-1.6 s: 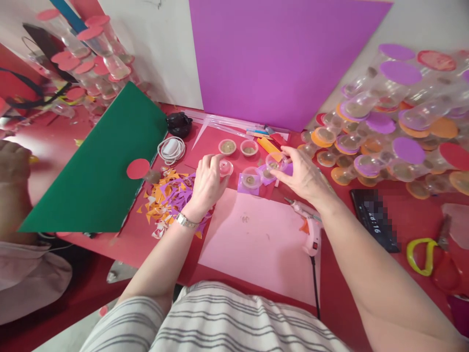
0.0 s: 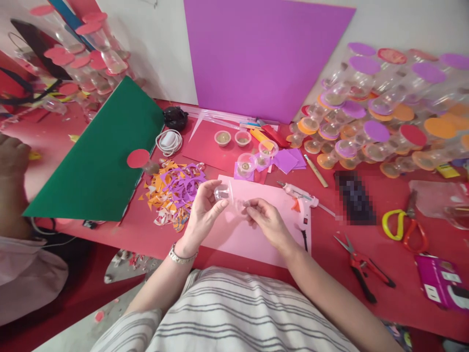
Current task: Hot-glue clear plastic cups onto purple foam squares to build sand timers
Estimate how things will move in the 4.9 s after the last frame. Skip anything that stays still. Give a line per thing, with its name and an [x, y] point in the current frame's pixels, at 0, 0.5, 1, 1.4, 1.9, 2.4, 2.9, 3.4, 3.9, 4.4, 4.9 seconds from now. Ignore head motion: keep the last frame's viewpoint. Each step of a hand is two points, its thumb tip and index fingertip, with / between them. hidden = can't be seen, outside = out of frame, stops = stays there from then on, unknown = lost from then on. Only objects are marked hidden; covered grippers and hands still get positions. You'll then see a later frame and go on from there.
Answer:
pink hot glue gun: [301, 198] [301, 198] [302, 197] [301, 197] [305, 197] [332, 190] [318, 204] [315, 218] [310, 217] stops
empty clear plastic cup hourglass: [231, 198] [230, 195] [249, 207] [248, 202] [263, 192] [257, 199] [255, 196] stops
left hand: [229, 201]/[220, 185] [227, 199]/[224, 184] [253, 218]/[250, 201] [253, 209]/[245, 191] [270, 203]/[265, 182] [267, 210]/[260, 190] [266, 206]/[252, 189] [262, 201]/[250, 187] stops
right hand: [244, 205]/[245, 209] [258, 209]/[257, 198] [296, 215]/[304, 214] [300, 214]/[302, 211] [306, 211]/[309, 206] [318, 213]/[318, 200] [301, 221]/[296, 214] [299, 231]/[293, 225] stops

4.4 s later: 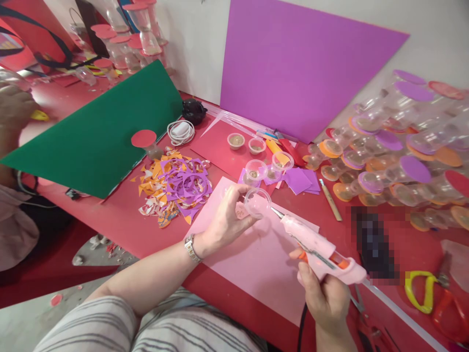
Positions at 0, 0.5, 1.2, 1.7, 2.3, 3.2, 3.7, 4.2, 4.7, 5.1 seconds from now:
empty clear plastic cup hourglass: [254, 204] [256, 205] [256, 205] [258, 207] [260, 209] [263, 211] [259, 207] [264, 212] stops
left hand: [261, 214]/[253, 196] [261, 214]/[254, 197] [262, 215]/[255, 196] [262, 217]/[257, 198] [262, 220]/[259, 201] [262, 224]/[265, 203] [260, 217]/[261, 200] [263, 226]/[269, 203] [265, 227]/[268, 203] [265, 221]/[267, 202]

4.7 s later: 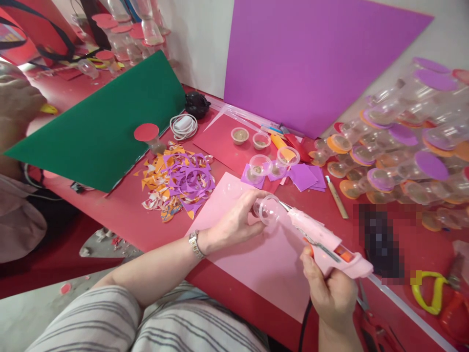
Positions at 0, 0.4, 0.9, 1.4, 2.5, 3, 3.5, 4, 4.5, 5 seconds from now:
left hand: [268, 223]/[272, 199] [268, 217]/[271, 198] [268, 216]/[270, 197] [271, 220]/[274, 200] [270, 216]/[271, 196] [266, 221]/[272, 197] [263, 222]/[273, 198] [257, 220]/[270, 194] [264, 221]/[271, 198] [263, 221]/[271, 199]

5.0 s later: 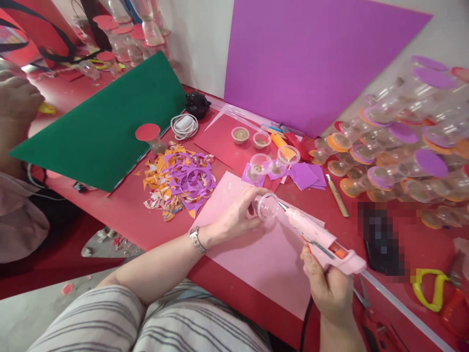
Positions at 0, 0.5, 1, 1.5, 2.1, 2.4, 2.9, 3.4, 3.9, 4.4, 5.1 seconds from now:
right hand: [304, 255]/[299, 253] [305, 253]/[300, 252] [306, 253]/[298, 246] [307, 253]/[298, 243] [307, 253]/[298, 248] stops

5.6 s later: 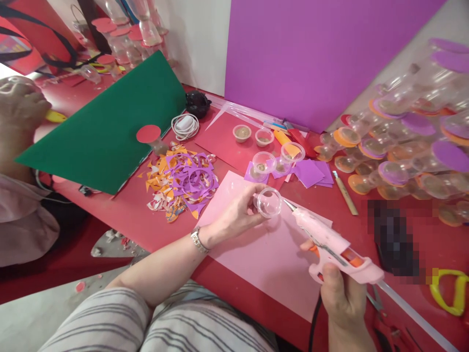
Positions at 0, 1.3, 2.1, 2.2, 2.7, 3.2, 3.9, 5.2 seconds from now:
right hand: [323, 263]/[308, 252] [316, 259]/[306, 257] stops

